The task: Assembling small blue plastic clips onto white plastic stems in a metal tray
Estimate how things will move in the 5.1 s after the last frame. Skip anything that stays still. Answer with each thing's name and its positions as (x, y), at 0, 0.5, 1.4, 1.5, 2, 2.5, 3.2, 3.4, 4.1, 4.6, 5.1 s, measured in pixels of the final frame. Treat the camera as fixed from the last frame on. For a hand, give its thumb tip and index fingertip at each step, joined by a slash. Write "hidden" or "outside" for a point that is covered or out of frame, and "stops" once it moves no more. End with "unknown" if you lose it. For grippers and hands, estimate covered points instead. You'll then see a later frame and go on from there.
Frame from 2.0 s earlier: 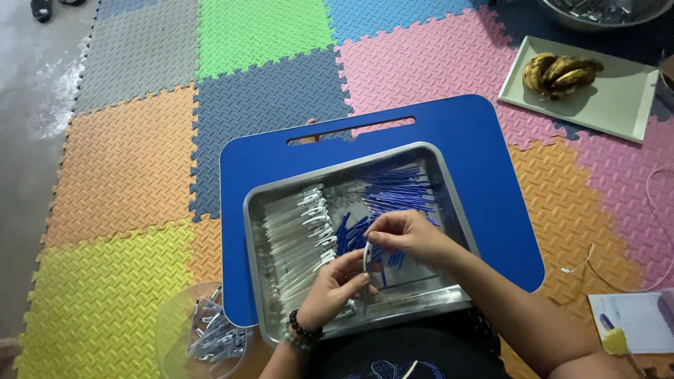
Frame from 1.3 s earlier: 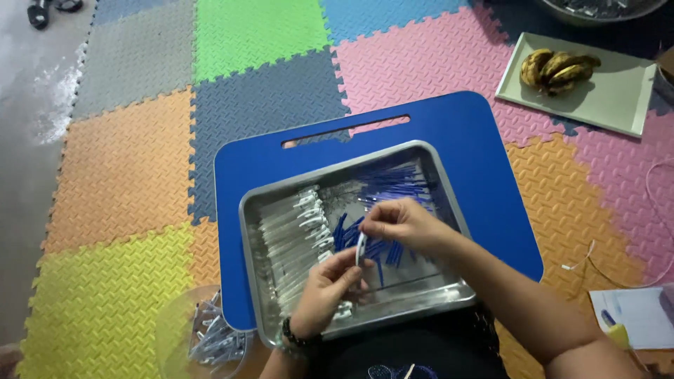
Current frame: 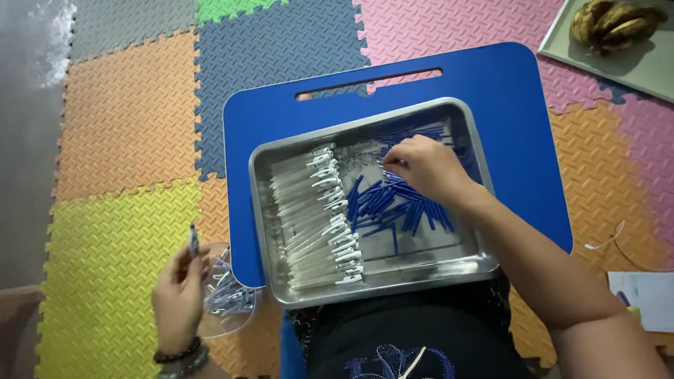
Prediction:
clear pen barrel with white clip: hidden (315, 237) (370, 231) (369, 231) (358, 224) (361, 219) (375, 228) (357, 215) (369, 225) (372, 229) (373, 228)
left hand: (201, 262)/(202, 244) (310, 245)/(316, 236) (372, 232)/(367, 218) (370, 233)/(366, 219) (363, 227)/(352, 212) (365, 226)/(357, 196) (381, 234)/(380, 204) (362, 222)/(352, 196) (374, 232)/(370, 206) (381, 236)/(377, 210) (380, 237)/(378, 211)
right hand: (387, 167)/(387, 166) (368, 181)/(376, 173) (376, 206)/(376, 192) (377, 207)/(376, 193) (410, 176)/(411, 175) (413, 177)/(411, 175) (394, 196)/(386, 185) (398, 228)/(393, 231) (389, 201)/(388, 196) (381, 186)/(377, 173) (381, 191)/(379, 188)

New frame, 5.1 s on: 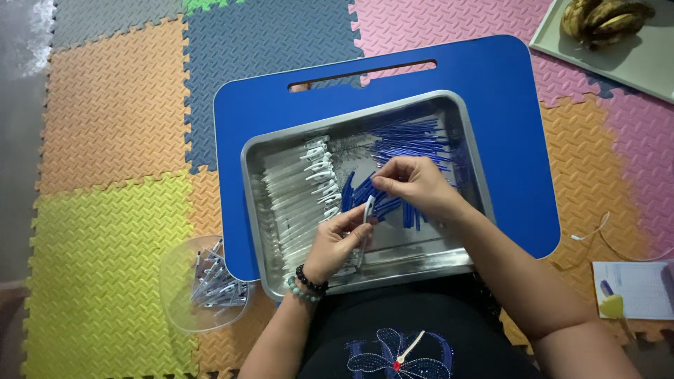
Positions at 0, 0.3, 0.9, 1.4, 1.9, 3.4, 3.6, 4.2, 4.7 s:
clear pen barrel with white clip: (366, 219) (367, 213) (370, 208) (369, 208) (191, 244) hidden hidden hidden hidden
blue plastic pen insert: (374, 189) (373, 185) (378, 178) (377, 178) (190, 222) hidden hidden hidden hidden
left hand: (373, 228)/(371, 203) (369, 223)/(370, 203) (367, 224)/(372, 214) (367, 225)/(372, 213) (198, 259)/(195, 255) (355, 220)/(355, 202) (356, 216)/(356, 199) stops
right hand: (374, 182)/(372, 179) (373, 180)/(372, 179) (377, 173)/(376, 177) (376, 173)/(375, 176) (364, 173)/(363, 172) (360, 181)/(358, 165) (364, 179)/(364, 163) (397, 176)/(391, 171) (423, 174)/(428, 171)

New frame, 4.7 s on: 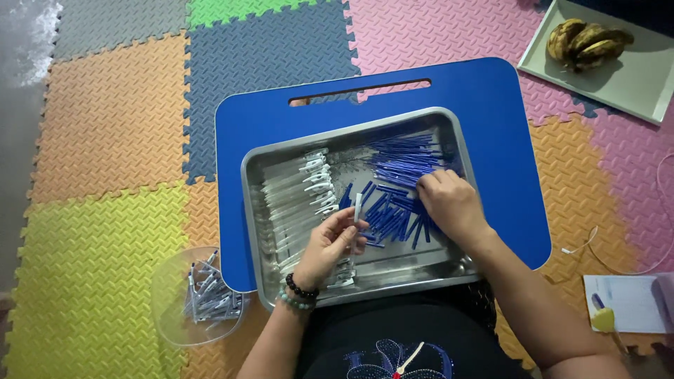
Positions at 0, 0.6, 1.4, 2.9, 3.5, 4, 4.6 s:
clear pen barrel with white clip: (356, 216) (363, 221) (341, 219) (354, 225) (361, 230) stops
left hand: (352, 228)/(356, 208) (357, 233)/(364, 214) (340, 227)/(343, 206) (350, 236)/(353, 212) (356, 244)/(363, 220) stops
right hand: (419, 188)/(423, 185) (397, 186)/(392, 190) (417, 256)/(417, 204) (379, 216)/(372, 200) (387, 197)/(379, 192) (375, 192)/(371, 185) (371, 201)/(370, 201)

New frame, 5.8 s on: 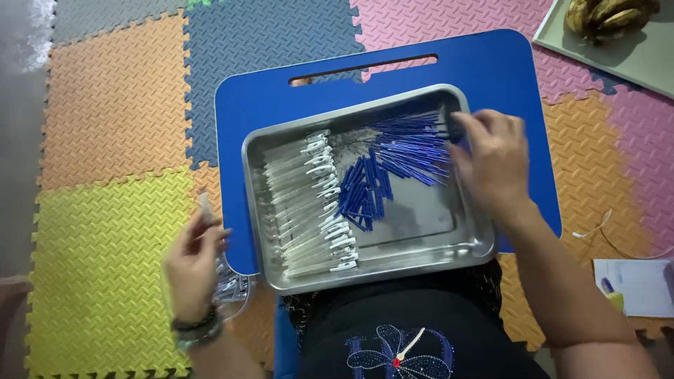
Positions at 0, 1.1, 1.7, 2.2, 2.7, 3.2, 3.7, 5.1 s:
clear pen barrel with white clip: hidden (314, 229) (342, 194) (366, 212) (370, 218) (368, 216) stops
left hand: (217, 233)/(210, 213) (317, 239)/(315, 221) (345, 200)/(332, 164) (367, 218)/(365, 183) (371, 223)/(369, 187) (367, 219)/(363, 184) (365, 217)/(361, 184) (364, 221)/(358, 180)
right hand: (450, 145)/(456, 115) (355, 151)/(359, 158) (359, 164)/(360, 158) (380, 176)/(371, 174) (378, 194)/(374, 190) (418, 169)/(419, 166) (427, 169)/(430, 170) (397, 175)/(396, 168)

